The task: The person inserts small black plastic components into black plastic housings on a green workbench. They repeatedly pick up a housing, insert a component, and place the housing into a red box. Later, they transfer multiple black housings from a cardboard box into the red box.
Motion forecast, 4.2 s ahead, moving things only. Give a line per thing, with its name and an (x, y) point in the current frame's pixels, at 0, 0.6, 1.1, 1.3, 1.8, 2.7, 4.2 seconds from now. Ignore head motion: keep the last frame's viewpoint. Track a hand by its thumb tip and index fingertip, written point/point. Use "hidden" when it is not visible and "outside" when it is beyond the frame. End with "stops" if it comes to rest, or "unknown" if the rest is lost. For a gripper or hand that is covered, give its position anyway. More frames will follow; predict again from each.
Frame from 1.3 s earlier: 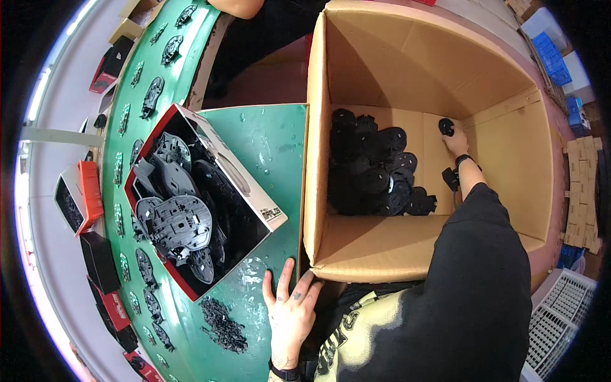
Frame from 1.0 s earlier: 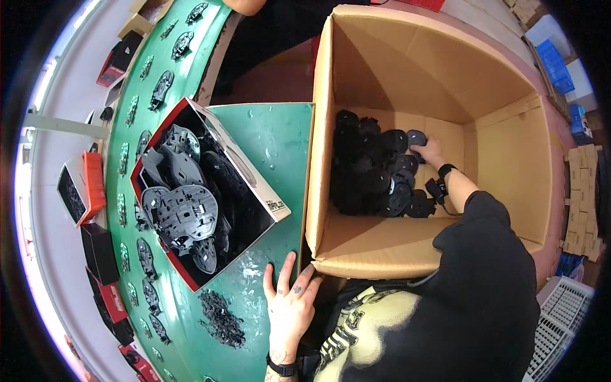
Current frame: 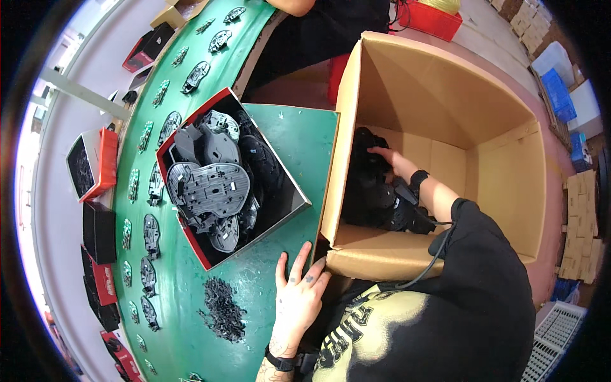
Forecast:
stack of black plastic housings: (372, 156) (368, 155) (365, 148) (367, 146) (376, 151) (369, 158) (212, 188)
right hand: (372, 150)/(374, 152) (363, 149)/(358, 152) (353, 165)/(369, 140) (358, 159)/(374, 138) (376, 151)/(391, 136) (369, 150)/(367, 149) (214, 199)/(191, 151)

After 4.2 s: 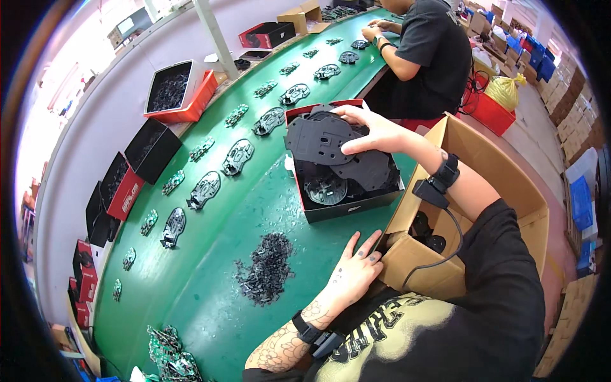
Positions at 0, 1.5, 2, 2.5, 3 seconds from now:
stack of black plastic housings: (336, 146) (332, 176) stops
stack of black plastic housings: (414, 241) (414, 241) (406, 243) (399, 234) (407, 235)
left hand: (371, 272)/(376, 269) (353, 276)/(366, 274) (350, 278)/(361, 274) (352, 280)/(363, 275) (356, 278)/(363, 273)
right hand: (344, 151)/(331, 113) (435, 197)/(439, 188) (404, 251)/(413, 247) (394, 245)/(408, 242) (410, 238)/(413, 233)

